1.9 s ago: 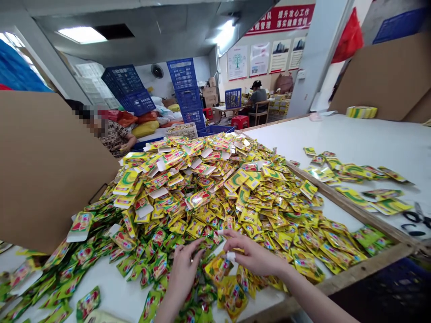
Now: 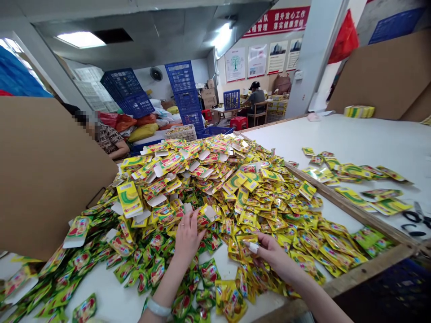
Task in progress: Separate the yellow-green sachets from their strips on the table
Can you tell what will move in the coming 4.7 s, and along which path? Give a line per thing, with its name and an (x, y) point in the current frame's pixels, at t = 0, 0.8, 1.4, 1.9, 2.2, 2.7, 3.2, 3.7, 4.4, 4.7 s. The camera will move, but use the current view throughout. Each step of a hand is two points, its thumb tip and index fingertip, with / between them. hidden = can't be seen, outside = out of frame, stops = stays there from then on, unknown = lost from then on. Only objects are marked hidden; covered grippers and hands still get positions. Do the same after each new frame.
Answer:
yellow sachet: (246, 247) (226, 250) (245, 220) (228, 262) (230, 269) hidden hidden hidden hidden hidden
small yellow-green carton: (204, 216) (218, 232) (211, 262) (223, 283) (226, 286) (244, 307) hidden hidden hidden hidden
small yellow-green carton: hidden hidden hidden (242, 214) (242, 214) (242, 214) (242, 214) (242, 214) (248, 214) (241, 237)
yellow sachet: hidden hidden hidden hidden hidden hidden (236, 250) (218, 262) (285, 241) (259, 241)
left hand: (202, 225)/(198, 210) (207, 228)/(202, 216) (221, 263)/(222, 251) (244, 303)/(236, 289) (245, 304)/(239, 283) outside/(255, 278) (210, 268)/(206, 267) (208, 259)/(214, 254) (249, 221)/(241, 208) (236, 243)/(240, 222)
right hand: (245, 245)/(246, 246) (228, 252)/(220, 245) (245, 220)/(243, 214) (244, 262)/(222, 265) (250, 274)/(226, 270) (267, 304)/(254, 310) (246, 250)/(243, 240) (226, 256)/(227, 262) (288, 240)/(284, 235) (261, 235)/(261, 237)

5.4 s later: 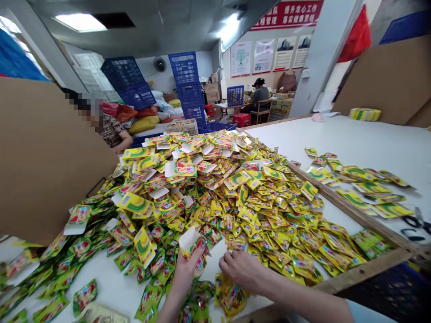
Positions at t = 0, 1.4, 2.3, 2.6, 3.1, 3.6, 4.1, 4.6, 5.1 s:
yellow sachet: hidden hidden (232, 234) (221, 238) (223, 240) (230, 248) (240, 246) (242, 236) (232, 281)
green sachet: hidden hidden (207, 229) (212, 229) (210, 240) hidden hidden hidden hidden
small yellow-green carton: (136, 205) (136, 205) (136, 205) (136, 205) (136, 205) (133, 204) (176, 231) (217, 289) (226, 292)
right hand: (231, 264)/(225, 267) (237, 282)/(238, 300) (241, 238)/(237, 240) (233, 235)/(228, 236) (224, 243)/(229, 219) (243, 258)/(227, 253) (236, 250)/(235, 244) (238, 238)/(238, 234) (251, 283)/(231, 285)

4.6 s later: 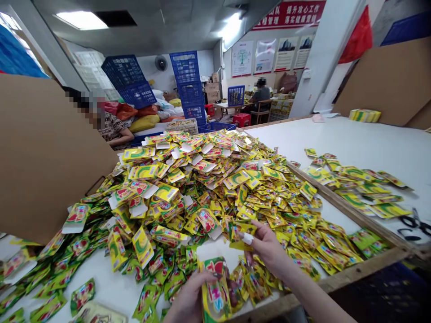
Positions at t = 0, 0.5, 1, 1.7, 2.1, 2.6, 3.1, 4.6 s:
yellow sachet: (241, 235) (230, 279) hidden hidden hidden hidden hidden hidden
small yellow-green carton: (215, 287) (224, 290) (241, 293) hidden hidden hidden hidden hidden
yellow sachet: hidden hidden hidden (243, 213) (216, 252) (238, 245) (239, 254) hidden
small yellow-green carton: (170, 237) (170, 237) (170, 237) (170, 237) (170, 237) (184, 238) (193, 266) hidden
left hand: (217, 273)/(226, 269) (242, 310)/(241, 274) (258, 322)/(248, 261) (200, 254)/(197, 261) (208, 255)/(211, 255) (195, 242)/(193, 227) (206, 255)/(208, 249) (194, 234)/(195, 218)
right hand: (237, 237)/(237, 233) (249, 282)/(230, 283) (263, 298)/(248, 310) (246, 219)/(243, 220) (222, 253)/(226, 254) (243, 247)/(238, 249) (244, 253)/(238, 255) (274, 206)/(271, 195)

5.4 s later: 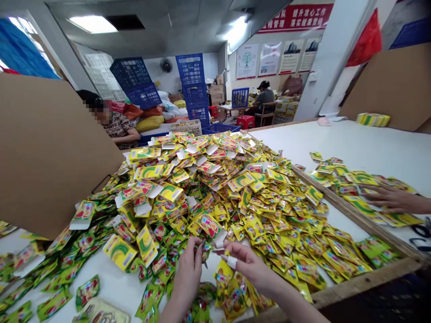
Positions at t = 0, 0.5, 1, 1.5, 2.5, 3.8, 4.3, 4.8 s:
small yellow-green carton: (211, 228) (211, 228) (211, 228) (220, 228) (229, 273) hidden hidden hidden
yellow sachet: (219, 251) (219, 261) (218, 259) (246, 256) (232, 260) hidden hidden hidden
yellow sachet: hidden hidden hidden hidden hidden (232, 225) (221, 237) (234, 244)
small yellow-green carton: (170, 192) (170, 192) (170, 192) (170, 192) (170, 192) (170, 192) (170, 192) (180, 179)
left hand: (202, 245)/(204, 248) (217, 255)/(208, 230) (213, 259)/(205, 236) (217, 238)/(231, 224) (243, 288)/(244, 267) (202, 231)/(206, 225) (216, 239)/(219, 237) (184, 181)/(167, 178)
right hand: (226, 260)/(222, 259) (226, 253)/(222, 250) (227, 252)/(225, 247) (251, 267)/(244, 256) (249, 266)/(229, 273) (244, 225)/(236, 226) (225, 242)/(225, 224) (235, 244)/(232, 238)

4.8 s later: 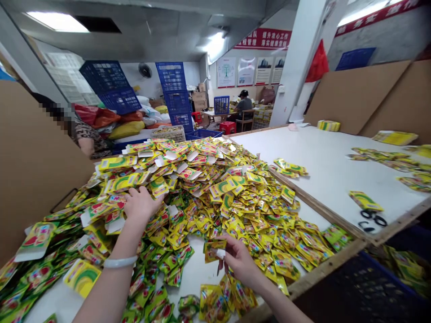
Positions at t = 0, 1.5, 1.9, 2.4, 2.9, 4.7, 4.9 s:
small yellow-green carton: (158, 188) (214, 303) (322, 177) hidden hidden hidden hidden
yellow sachet: hidden hidden hidden (230, 233) (200, 261) (210, 236) (208, 248)
green sachet: hidden (181, 253) (181, 254) (179, 250) (189, 265) hidden hidden
small yellow-green carton: hidden hidden hidden hidden hidden (173, 270) (182, 272)
left hand: (162, 190)/(144, 188) outside/(222, 258) (176, 256)/(179, 248) (181, 252)/(185, 250) (198, 262)/(198, 269) (217, 296)/(213, 272) (220, 301)/(213, 266)
right hand: (215, 249)/(213, 244) (229, 312)/(213, 318) (299, 195)/(297, 186) (235, 233)/(227, 233) (204, 253)/(205, 240) (212, 241)/(213, 231) (217, 254)/(204, 250)

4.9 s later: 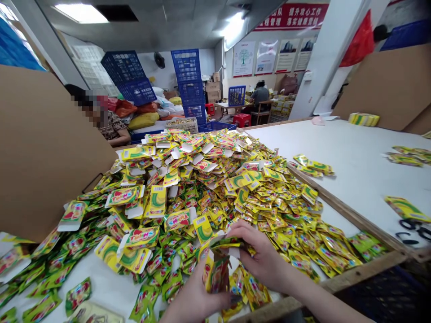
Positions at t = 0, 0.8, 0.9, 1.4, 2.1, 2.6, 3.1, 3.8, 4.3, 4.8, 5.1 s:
small yellow-green carton: (217, 269) (246, 286) (285, 220) (398, 187) stops
yellow sachet: hidden hidden hidden (223, 288) (209, 275) (241, 285) (246, 234) (239, 272) hidden hidden hidden
green sachet: hidden hidden hidden (188, 275) (197, 264) hidden hidden hidden hidden hidden hidden
small yellow-green carton: hidden (214, 249) (214, 249) (214, 249) (214, 249) (214, 249) (226, 258) (231, 281) (242, 305) (334, 196) (363, 178)
green sachet: hidden hidden hidden hidden hidden hidden hidden (205, 282) (205, 282) (205, 282) (199, 273)
left hand: (238, 295)/(230, 260) (257, 321)/(244, 256) (222, 277)/(221, 251) (188, 280)/(193, 259) (200, 261)/(207, 261) (245, 305)/(239, 262) (232, 268)/(230, 249) (242, 305)/(231, 250) outside/(236, 265) (199, 302)/(217, 276) (202, 280)/(205, 261)
right hand: (237, 249)/(225, 244) (275, 272)/(266, 279) (302, 230)/(291, 224) (239, 298)/(228, 290) (226, 269)/(207, 256) (246, 291)/(238, 292) (245, 238)/(246, 229) (258, 272)/(251, 287) (267, 309)/outside (336, 218)/(333, 203) (243, 295)/(227, 268)

